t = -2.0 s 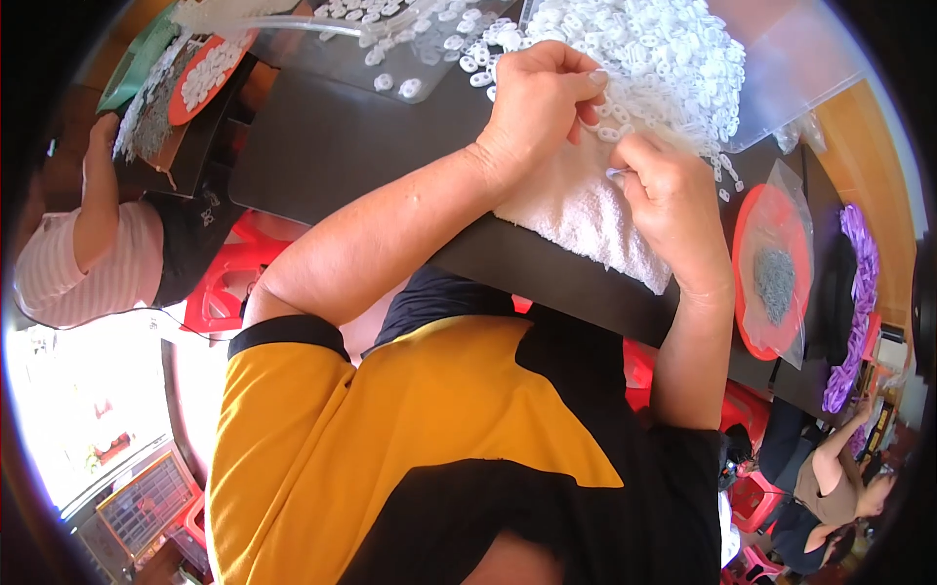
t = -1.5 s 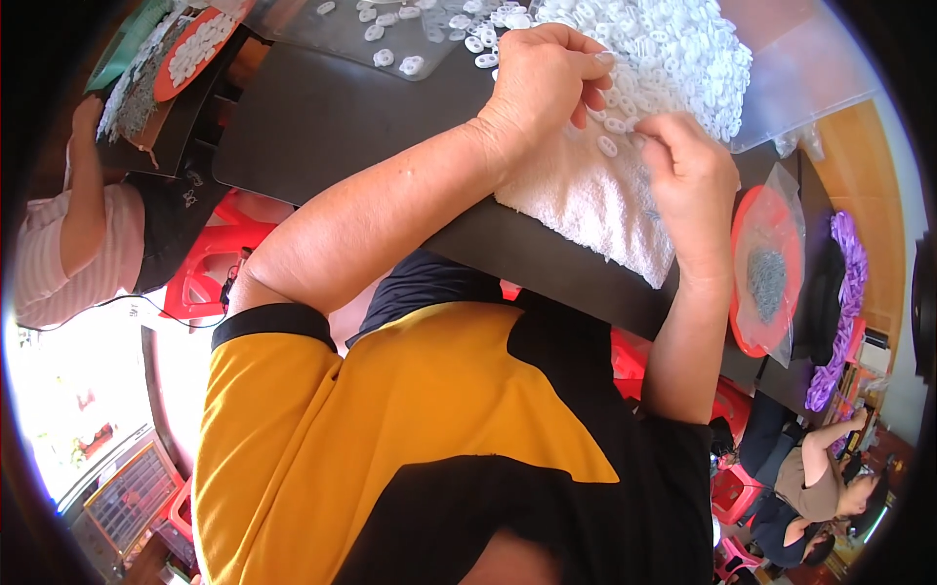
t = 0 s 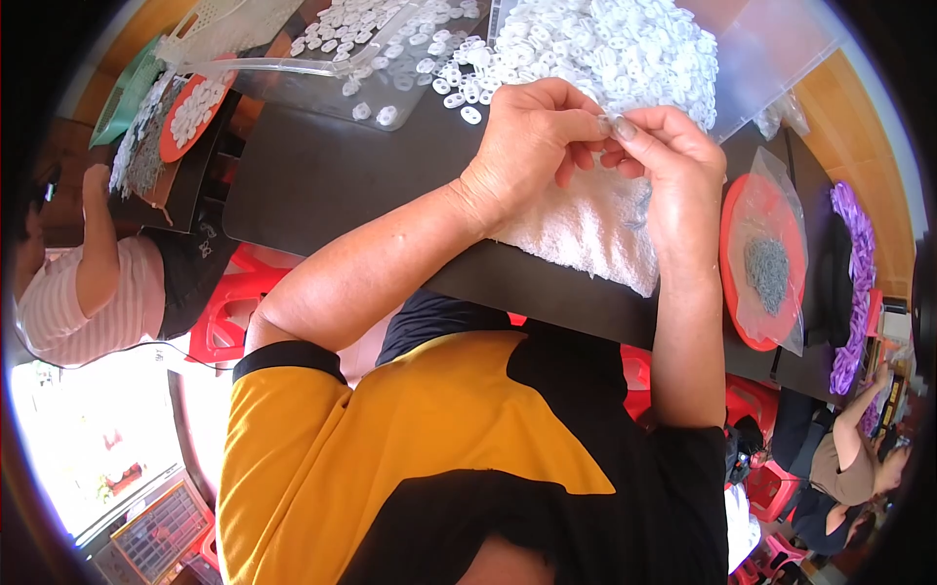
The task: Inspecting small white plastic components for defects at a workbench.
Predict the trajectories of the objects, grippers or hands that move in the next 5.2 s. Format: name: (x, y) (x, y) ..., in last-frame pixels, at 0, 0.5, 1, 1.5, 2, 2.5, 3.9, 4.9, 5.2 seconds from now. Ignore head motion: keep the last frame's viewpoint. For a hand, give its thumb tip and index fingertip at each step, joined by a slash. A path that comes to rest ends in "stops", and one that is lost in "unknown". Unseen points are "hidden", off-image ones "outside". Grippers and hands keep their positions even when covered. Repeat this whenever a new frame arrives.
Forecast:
white oval plastic component: (611, 120) (626, 133) (617, 138) (619, 137) (614, 135) (610, 140) hidden hidden hidden
left hand: (605, 124)/(599, 127) (624, 161)/(624, 117) (617, 168)/(615, 123) (625, 164)/(623, 122) (628, 160)/(619, 125) (627, 165)/(614, 141) (557, 66)/(562, 53) (593, 166)/(596, 157) (605, 175)/(608, 168)
right hand: (627, 123)/(617, 119) (648, 129)/(634, 122) (639, 130)/(622, 136) (639, 128)/(620, 142) (638, 128)/(617, 145) (630, 128)/(612, 148) (711, 99)/(688, 101) (691, 93)/(675, 99) (690, 94)/(677, 105)

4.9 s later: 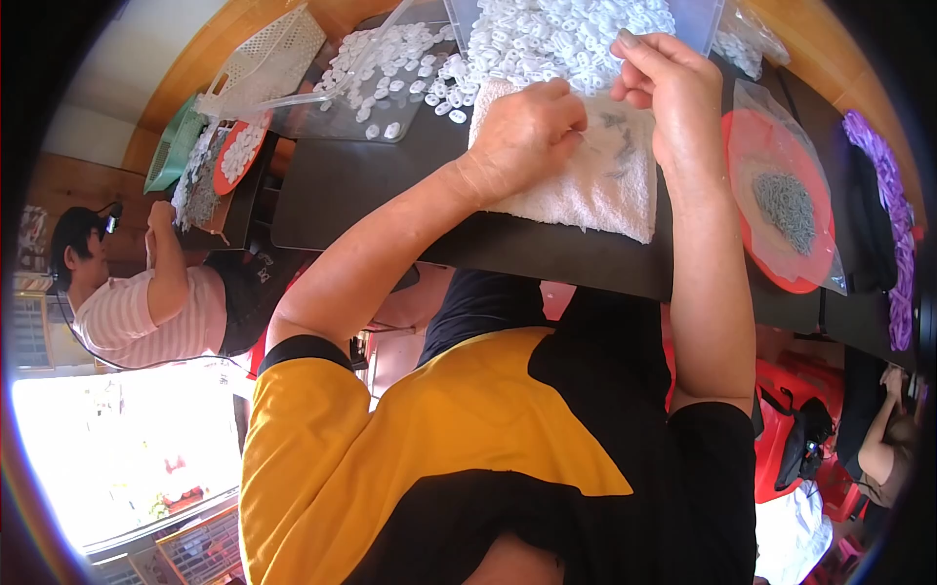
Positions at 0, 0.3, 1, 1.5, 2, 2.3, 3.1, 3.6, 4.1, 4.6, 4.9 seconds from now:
white oval plastic component: hidden hidden hidden hidden hidden (556, 81) (577, 83) (575, 82) (571, 81) (569, 83) (560, 91)
left hand: (572, 136)/(571, 127) (588, 144)/(589, 137) (561, 60)/(568, 73) (515, 85)/(513, 81) (522, 109)/(517, 99) (546, 86)/(544, 82) (577, 94)/(567, 83) (563, 76)/(567, 82) (561, 79)/(565, 81) (561, 84)/(563, 85) (555, 85)/(554, 85)
right hand: (622, 38)/(615, 50) (619, 39)/(615, 54) (582, 70)/(574, 61) (598, 69)/(591, 66) (591, 75)/(585, 73) (590, 75)/(586, 73) (584, 74)/(580, 70) (584, 81)/(583, 79) (582, 81)/(578, 81) (580, 84)/(578, 86) (567, 83)/(566, 88)

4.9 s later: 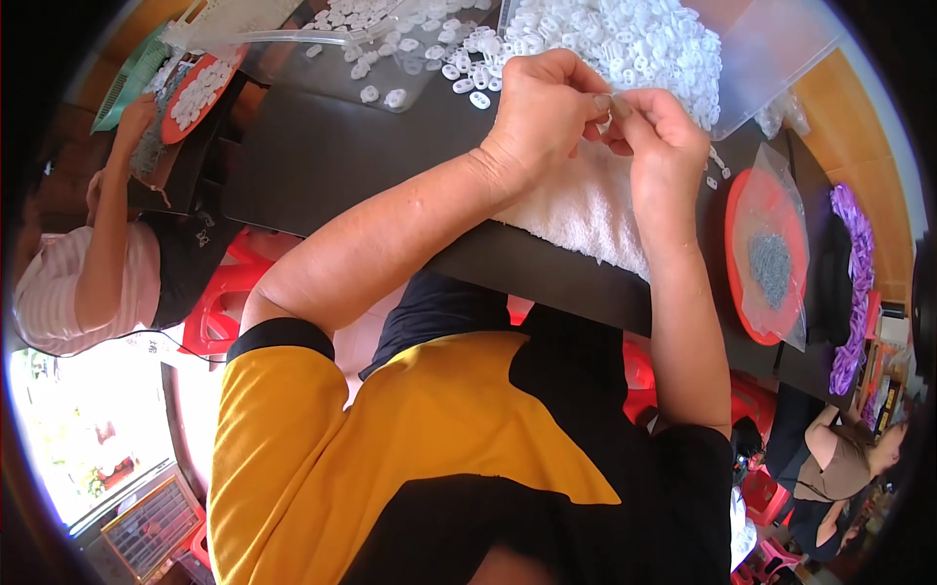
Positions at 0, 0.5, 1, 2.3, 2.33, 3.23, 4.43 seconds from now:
right hand: (619, 103)/(614, 106) (635, 104)/(627, 100) (626, 132)/(627, 126) (634, 110)/(634, 105) (632, 110)/(632, 107) (627, 114)/(622, 113) (631, 104)/(625, 100)

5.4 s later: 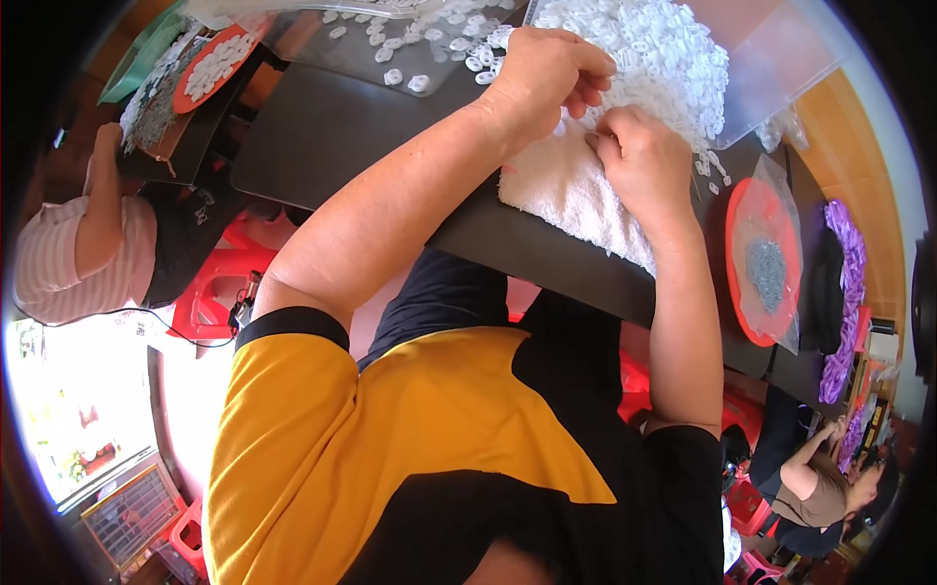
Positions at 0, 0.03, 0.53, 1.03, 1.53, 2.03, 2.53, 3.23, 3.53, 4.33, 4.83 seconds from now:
white oval plastic component: hidden hidden hidden (628, 92) (642, 105) (645, 104) (645, 106) (656, 121) (652, 115) (657, 124) (652, 130)
left hand: (607, 63)/(607, 71) (606, 64)/(607, 72) (611, 73)/(611, 79) (622, 86)/(621, 87) (631, 101)/(627, 101) (633, 99)/(629, 99) (635, 107)/(632, 103) (655, 140)/(657, 114) (653, 137)/(655, 108) (662, 153)/(654, 118) (664, 155)/(655, 132)
right hand: (611, 136)/(611, 132) (611, 137)/(610, 134) (645, 139)/(635, 128) (643, 117)/(638, 111) (665, 112)/(655, 96) (664, 112)/(661, 98) (658, 111)/(653, 97) (677, 117)/(663, 105) (672, 116)/(657, 118) (676, 121)/(655, 132) (672, 124)/(652, 139)

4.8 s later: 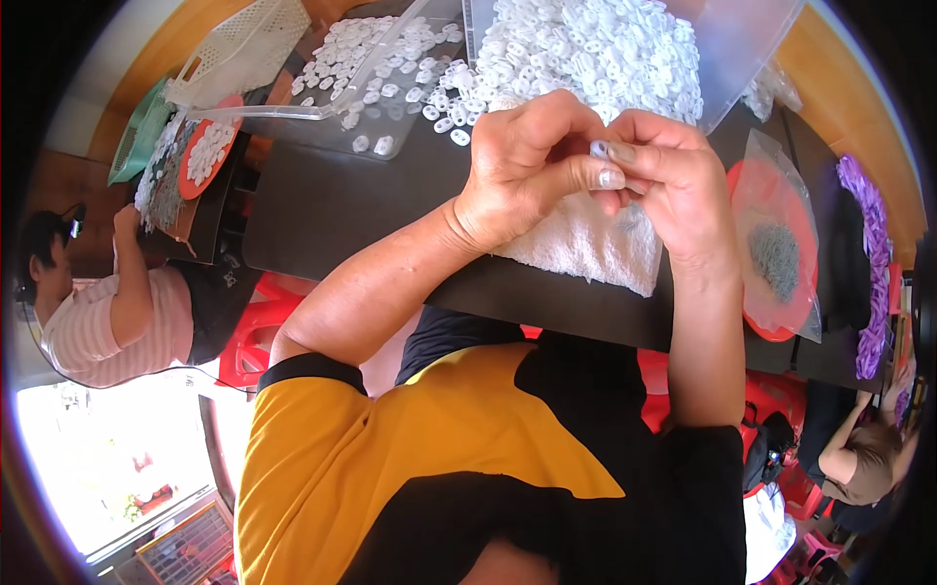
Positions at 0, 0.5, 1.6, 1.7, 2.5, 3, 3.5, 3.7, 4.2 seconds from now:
small white plastic piece: hidden hidden hidden hidden hidden hidden (584, 126) (587, 121) (629, 101)
left hand: (616, 173)/(601, 151) (617, 181)/(598, 133) (616, 174)/(596, 152) (616, 165)/(596, 143) (522, 32)/(510, 5) (548, 131)/(549, 117) (577, 128)/(570, 136) (580, 118)/(576, 128) (547, 85)/(538, 96)
right hand: (618, 136)/(603, 157) (622, 130)/(606, 144) (612, 143)/(601, 167) (612, 132)/(601, 156) (642, 96)/(625, 121) (658, 92)/(640, 116) (627, 108)/(618, 105) (601, 129)/(587, 107) (630, 109)/(623, 105)

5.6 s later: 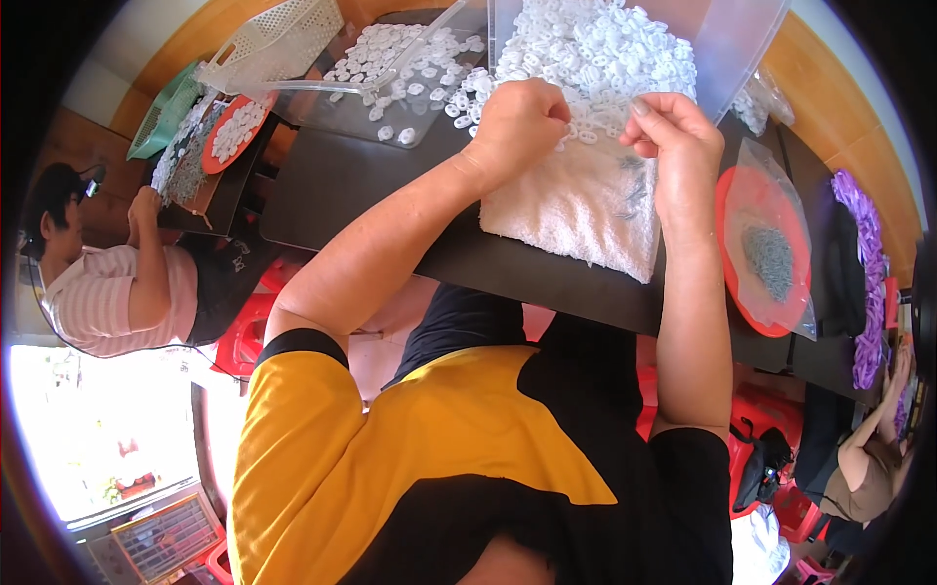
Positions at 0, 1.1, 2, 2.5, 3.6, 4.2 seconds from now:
left hand: (559, 124)/(559, 118) (552, 117)/(551, 110) (571, 178)/(575, 167) (594, 164)/(603, 148) (599, 142)/(598, 138) (611, 118)/(606, 119)
right hand: (639, 105)/(634, 104) (628, 106)/(624, 108) (635, 104)/(632, 104) (642, 102)/(639, 102) (648, 99)/(646, 102) (656, 102)/(654, 102)

